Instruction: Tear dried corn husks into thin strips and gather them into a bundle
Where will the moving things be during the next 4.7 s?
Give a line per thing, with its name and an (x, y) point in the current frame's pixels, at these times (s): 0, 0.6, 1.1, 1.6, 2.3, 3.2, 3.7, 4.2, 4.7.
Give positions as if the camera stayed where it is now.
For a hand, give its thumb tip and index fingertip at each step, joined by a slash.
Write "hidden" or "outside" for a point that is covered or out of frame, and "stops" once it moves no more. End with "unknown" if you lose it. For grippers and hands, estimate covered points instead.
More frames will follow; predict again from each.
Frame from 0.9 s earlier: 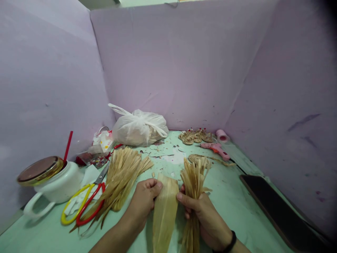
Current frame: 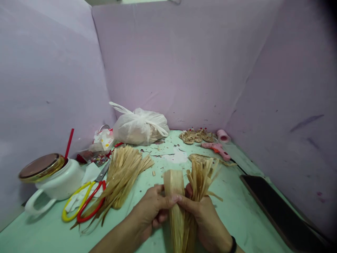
bundle of thin corn husk strips: (195, 201) (199, 200) (192, 203) (190, 203) (223, 198) (196, 203) (193, 205) (191, 203) (198, 202)
pale dried corn husk: (176, 207) (162, 200) (169, 208) (170, 208) (156, 188) (169, 209) (164, 214) (166, 212) (171, 205)
left hand: (180, 194)/(175, 191) (169, 186)/(166, 189) (181, 203)/(179, 204) (178, 198)/(180, 203) (158, 180)/(153, 181) (177, 197)/(177, 199) (180, 202)/(178, 212) (174, 205)/(167, 212) (175, 194)/(179, 195)
right hand: (176, 195)/(183, 191) (184, 183)/(185, 184) (175, 200)/(176, 199) (180, 201)/(177, 201) (213, 184)/(213, 177) (178, 193)/(182, 197) (174, 200)/(182, 205) (179, 204)/(177, 202) (187, 193)/(185, 194)

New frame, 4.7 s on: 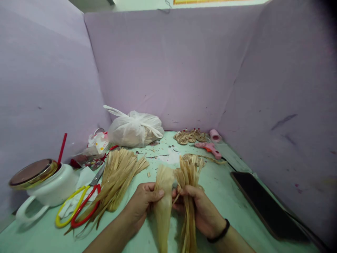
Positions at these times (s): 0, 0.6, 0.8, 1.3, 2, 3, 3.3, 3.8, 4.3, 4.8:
bundle of thin corn husk strips: (189, 199) (198, 198) (184, 201) (185, 202) (201, 198) (185, 202) (184, 203) (181, 203) (205, 197) (190, 202)
pale dried corn husk: (164, 204) (155, 199) (163, 206) (163, 209) (153, 191) (165, 209) (166, 211) (167, 210) (144, 190) (170, 218)
left hand: (167, 193)/(171, 193) (163, 187)/(160, 190) (173, 196)/(172, 200) (172, 201)/(179, 199) (158, 182)/(155, 184) (168, 198)/(162, 204) (168, 202)/(158, 206) (172, 200)/(165, 207) (149, 174)/(147, 176) (171, 192)/(170, 214)
right hand: (179, 191)/(177, 192) (184, 183)/(193, 185) (167, 193)/(174, 197) (167, 198)/(172, 202) (188, 181)/(189, 178) (166, 196)/(170, 194) (165, 199)/(171, 202) (167, 195)/(169, 206) (191, 172)/(197, 177) (176, 184)/(182, 195)

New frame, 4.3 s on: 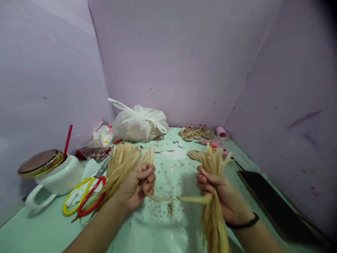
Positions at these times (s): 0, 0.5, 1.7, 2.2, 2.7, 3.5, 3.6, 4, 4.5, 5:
bundle of thin corn husk strips: (214, 195) (198, 199) (206, 190) (200, 192) (188, 197) (190, 199) stops
pale dried corn husk: (149, 184) (177, 213) hidden hidden hidden hidden hidden hidden hidden hidden
brownish pointed corn husk: hidden hidden hidden hidden (159, 186) (170, 213) (171, 212) (162, 212) (166, 209) (169, 208)
left hand: (154, 169)/(152, 170) (177, 188)/(176, 209) (127, 162)/(126, 165) (125, 156)/(126, 157) (160, 183)/(160, 186) (169, 184)/(165, 192) (170, 180)/(165, 189) (174, 185)/(170, 190) (173, 185)/(169, 195) (173, 194)/(172, 202)
right hand: (199, 169)/(204, 174) (183, 179)/(189, 191) (195, 171)/(196, 176) (186, 177)/(188, 183) (173, 192)/(175, 191) (172, 197)/(179, 197) (173, 195)/(182, 197) (178, 189)/(187, 190) (172, 194)/(175, 191) (172, 194)/(174, 195)

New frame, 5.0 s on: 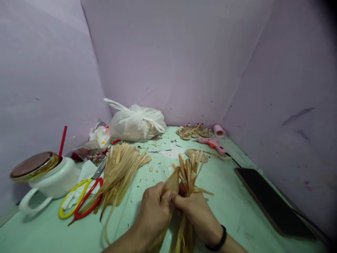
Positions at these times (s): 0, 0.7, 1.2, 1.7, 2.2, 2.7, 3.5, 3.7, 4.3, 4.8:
bundle of thin corn husk strips: (187, 199) (188, 197) (209, 196) (244, 189) (188, 199) (187, 200) (205, 193) (202, 194) (192, 192) (188, 194)
brownish pointed corn husk: (166, 207) (165, 206) (160, 191) (141, 180) (168, 207) (167, 210) (142, 176) (143, 173) hidden hidden
left hand: (171, 193)/(169, 201) (172, 187)/(172, 195) (155, 177)/(157, 174) (150, 169)/(152, 170) (177, 197)/(170, 198) (172, 196)/(169, 202) (147, 166)/(146, 169) (149, 167)/(148, 171) (133, 176)/(131, 175) (162, 178)/(156, 184)
right hand: (170, 194)/(171, 195) (176, 193)/(181, 188) (203, 187)/(191, 174) (251, 181)/(235, 169) (167, 193)/(171, 195) (168, 193)/(175, 196) (194, 174)/(201, 171) (190, 173)/(193, 169) (180, 176)/(181, 184) (175, 185)/(178, 185)

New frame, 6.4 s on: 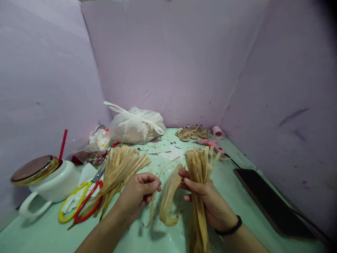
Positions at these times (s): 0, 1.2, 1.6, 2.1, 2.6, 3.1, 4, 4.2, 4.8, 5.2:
bundle of thin corn husk strips: (199, 195) (192, 197) (188, 198) (189, 197) (187, 199) (186, 199) (197, 195) (212, 193) (190, 199) (189, 199)
wide dried corn husk: (168, 197) (163, 203) (161, 207) (159, 207) (160, 208) (162, 210) (155, 190) (144, 183) (162, 207) (165, 209)
left hand: (163, 181)/(160, 186) (163, 185)/(167, 180) (167, 189)/(175, 184) (167, 191)/(175, 184) (171, 194)/(174, 188) (177, 196)/(178, 203) (159, 179)/(159, 176) (151, 172)/(150, 168) (173, 195)/(174, 194) (178, 197)/(175, 205)
right hand: (183, 178)/(182, 172) (179, 184)/(175, 189) (173, 192)/(176, 190) (173, 193)/(178, 186) (167, 197)/(174, 190) (168, 200)/(168, 193) (185, 180)/(185, 172) (197, 177)/(194, 173) (173, 191)/(173, 188) (167, 196)/(170, 192)

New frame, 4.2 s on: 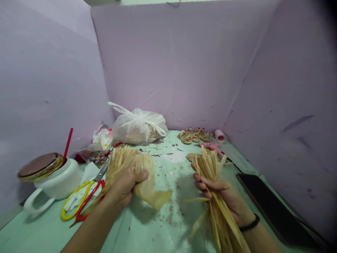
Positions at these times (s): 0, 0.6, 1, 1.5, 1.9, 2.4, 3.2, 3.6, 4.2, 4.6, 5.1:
bundle of thin corn husk strips: (215, 197) (192, 201) (191, 202) (192, 201) (196, 199) (215, 198) (191, 202) (189, 202) (202, 199) (231, 196) (191, 202)
wide dried corn husk: (146, 184) (164, 208) (167, 210) (169, 206) (161, 195) (141, 182) (168, 210) (167, 210) (163, 200) (142, 189) (168, 210)
left hand: (153, 173)/(153, 169) (176, 197)/(177, 196) (181, 199)/(177, 207) (174, 195)/(177, 190) (162, 180)/(160, 182) (150, 172)/(147, 173) (179, 199)/(176, 204) (178, 199)/(175, 202) (165, 184)/(159, 187) (156, 177)/(152, 177) (180, 201)/(175, 204)
right hand: (200, 179)/(196, 176) (175, 193)/(176, 190) (170, 198)/(172, 194) (179, 193)/(176, 185) (185, 184)/(184, 176) (201, 178)/(200, 175) (170, 200)/(172, 190) (174, 197)/(173, 189) (189, 183)/(195, 178) (215, 172)/(217, 168) (172, 196)/(178, 197)

